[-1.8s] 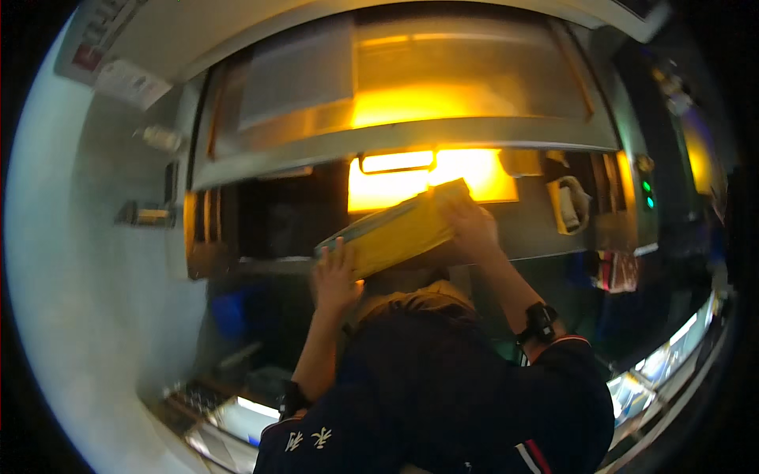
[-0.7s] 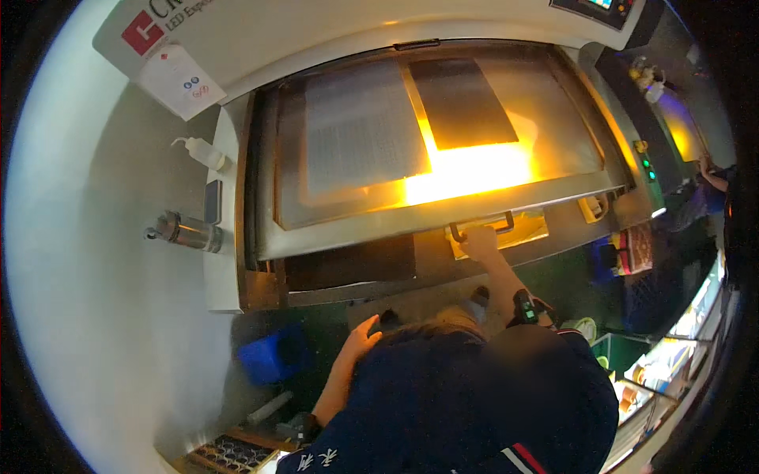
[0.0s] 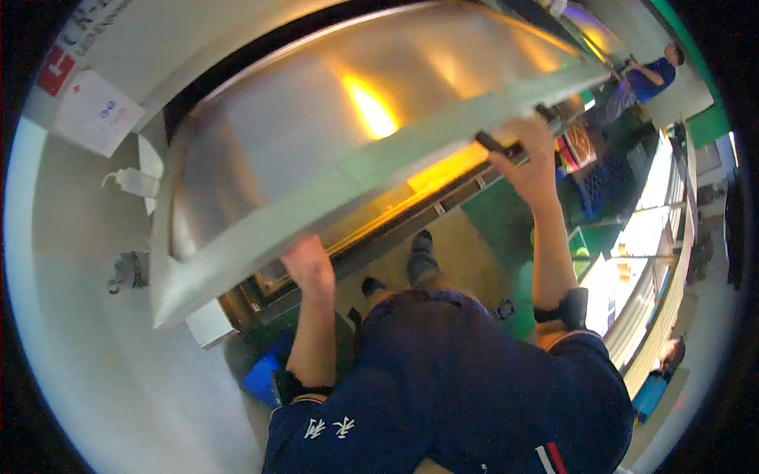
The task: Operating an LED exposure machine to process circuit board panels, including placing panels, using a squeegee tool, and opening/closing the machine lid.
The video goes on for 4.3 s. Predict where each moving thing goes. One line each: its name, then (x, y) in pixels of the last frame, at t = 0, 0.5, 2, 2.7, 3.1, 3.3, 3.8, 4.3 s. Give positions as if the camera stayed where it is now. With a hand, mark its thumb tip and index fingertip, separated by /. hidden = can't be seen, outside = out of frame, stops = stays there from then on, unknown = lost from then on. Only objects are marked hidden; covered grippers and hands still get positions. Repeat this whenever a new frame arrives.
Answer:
metal-framed exposure tray lid: (356, 136) (418, 48) (563, 37) stops
dark circuit board panel: hidden hidden (621, 261) (636, 311) stops
gray patterned circuit board panel: (285, 98) (285, 98) (299, 145) (455, 159) (533, 293) (524, 379) (500, 415) (503, 426)
left hand: (312, 255)/(274, 214) (152, 214)/(157, 155) (301, 238)/(294, 221) (390, 206)/(384, 175) (453, 254)/(466, 242) (485, 310)/(494, 301) (470, 347)/(477, 339) (440, 250)/(440, 244)
right hand: (491, 159)/(502, 139) (451, 127)/(471, 109) (572, 308)/(565, 305) (550, 271)/(535, 261) (504, 376)/(496, 372) (463, 424)/(457, 418) (462, 422)/(462, 418) (466, 398)/(464, 389)

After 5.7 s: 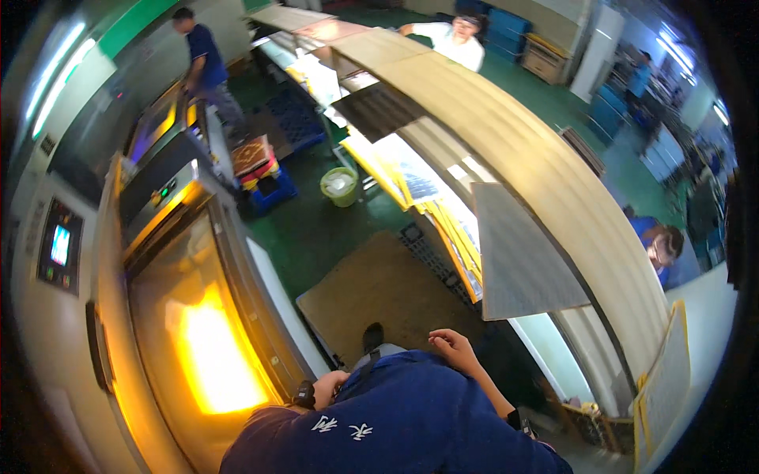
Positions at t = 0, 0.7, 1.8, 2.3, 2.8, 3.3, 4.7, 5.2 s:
dark circuit board panel: hidden hidden hidden hidden hidden hidden (292, 314) (249, 431)
left hand: (353, 385)/(348, 390) (362, 396)/(362, 392) (380, 357)/(382, 339) (362, 388)/(356, 373) (362, 366)/(361, 357) (360, 327)/(359, 321) (290, 383)/(286, 374) (276, 462)/(277, 464)
right hand: (435, 340)/(432, 335) (434, 365)/(430, 362) (469, 361)/(466, 369) (433, 368)/(434, 372) (451, 353)/(449, 365) (531, 327)/(520, 318) (440, 311)/(432, 294) (364, 343)/(358, 339)

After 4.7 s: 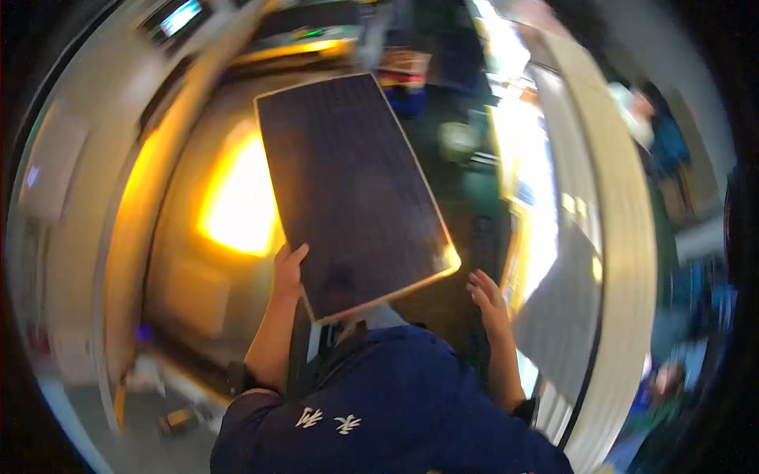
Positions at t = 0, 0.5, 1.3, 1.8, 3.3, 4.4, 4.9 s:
yellow squeegee: hidden hidden hidden hidden (325, 215) (274, 281) (172, 258)
metal-framed exposure tray lid: (154, 178) (154, 178) (153, 201) (243, 209) (246, 232) stops
dark circuit board panel: (353, 196) (224, 269) (212, 268) (203, 263) stops
left hand: (306, 248)/(307, 239) (223, 310)/(220, 313) (249, 299)/(226, 294) (302, 251)/(299, 234) (255, 258)/(236, 256) (274, 333)/(257, 314) (169, 298)/(163, 281)
right hand: (477, 288)/(479, 271) (393, 266)/(389, 259) (162, 146)/(162, 120) (337, 235)/(338, 227) (354, 186)/(348, 182) (289, 241)/(271, 249) (185, 225)/(168, 234)

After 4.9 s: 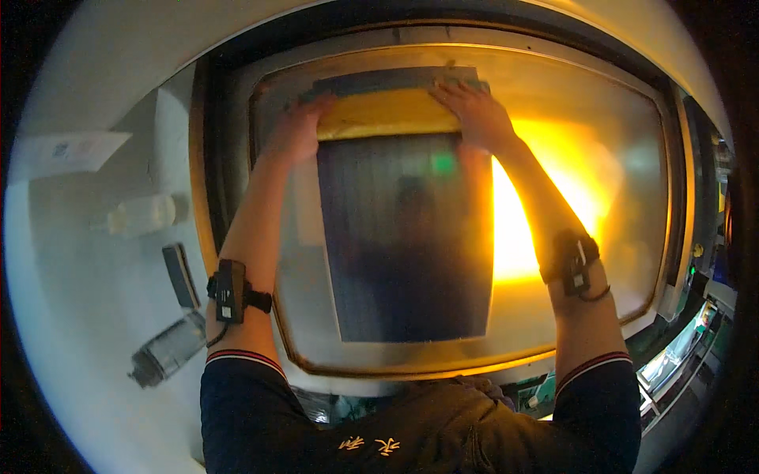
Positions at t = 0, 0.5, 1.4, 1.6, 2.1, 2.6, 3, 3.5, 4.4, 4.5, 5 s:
yellow squeegee: (389, 113) (409, 229) (448, 70) (453, 139) (495, 362) (495, 326) (520, 345) (405, 220) (470, 340) (462, 336) (487, 336)
left hand: (309, 131)/(333, 100) (323, 237)/(342, 195) (368, 83)/(391, 54) (360, 153)/(379, 118) (399, 373)/(412, 342) (453, 361)/(460, 334) (443, 368)/(462, 341) (324, 223)/(338, 186) (394, 334)/(414, 302) (390, 324)/(407, 299) (427, 327)/(446, 308)
right hand: (465, 125)/(433, 88) (469, 226)/(451, 200) (513, 90)/(486, 60) (498, 140)/(473, 119) (530, 362)/(523, 333) (671, 269)/(688, 272) (618, 299)/(627, 271) (462, 214)/(456, 190) (525, 325)/(513, 314) (514, 322)/(504, 300) (535, 319)/(528, 304)

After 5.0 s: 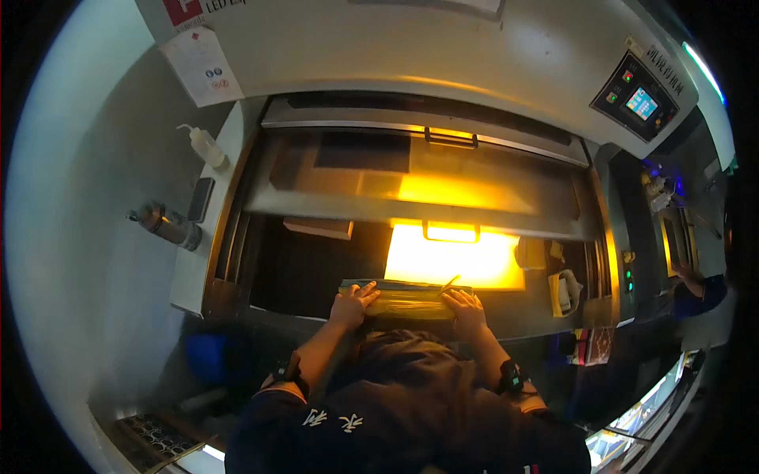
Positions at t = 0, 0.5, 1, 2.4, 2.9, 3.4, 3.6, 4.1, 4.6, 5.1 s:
yellow squeegee: (407, 301) (366, 298) (364, 309) (364, 309) hidden hidden hidden hidden hidden hidden
metal-framed exposure tray lid: (427, 118) (427, 118) (428, 202) (691, 274) stops
gray patterned circuit board panel: hidden (371, 125) (371, 125) (362, 220) (383, 269) outside outside outside outside outside
left hand: (361, 309)/(377, 291) (326, 321)/(337, 298) (364, 317)/(366, 304) (300, 281)/(293, 248) (283, 232)/(286, 231) (410, 423)/(419, 420) (400, 449)/(403, 444) (357, 412)/(365, 406) (399, 382)/(406, 379) (427, 372)/(433, 372)
right hand: (456, 314)/(447, 295) (441, 291)/(446, 268) (430, 326)/(443, 316) (418, 279)/(430, 283) (395, 345)/(395, 347) outside outside outside (302, 451)/(307, 438) (253, 377)/(249, 363)

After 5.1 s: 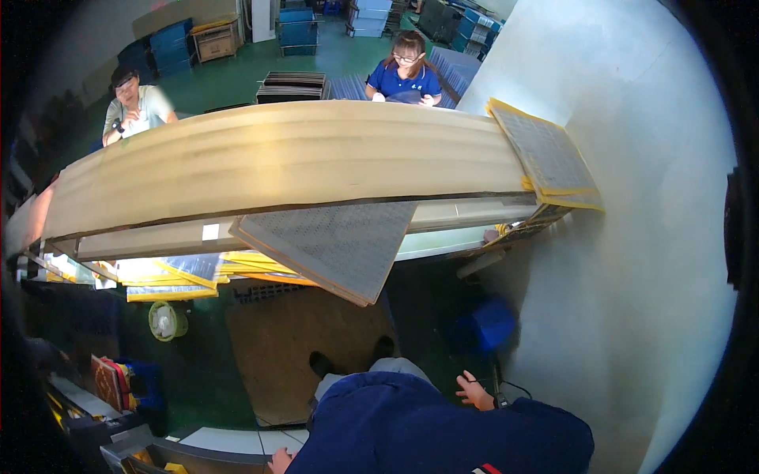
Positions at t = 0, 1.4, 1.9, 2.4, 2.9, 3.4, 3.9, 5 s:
left hand: (303, 459)/(294, 452) (305, 457)/(294, 452) (300, 450)/(288, 441) (294, 461)/(287, 457) outside (275, 438)/(283, 431) (329, 397)/(317, 398) outside

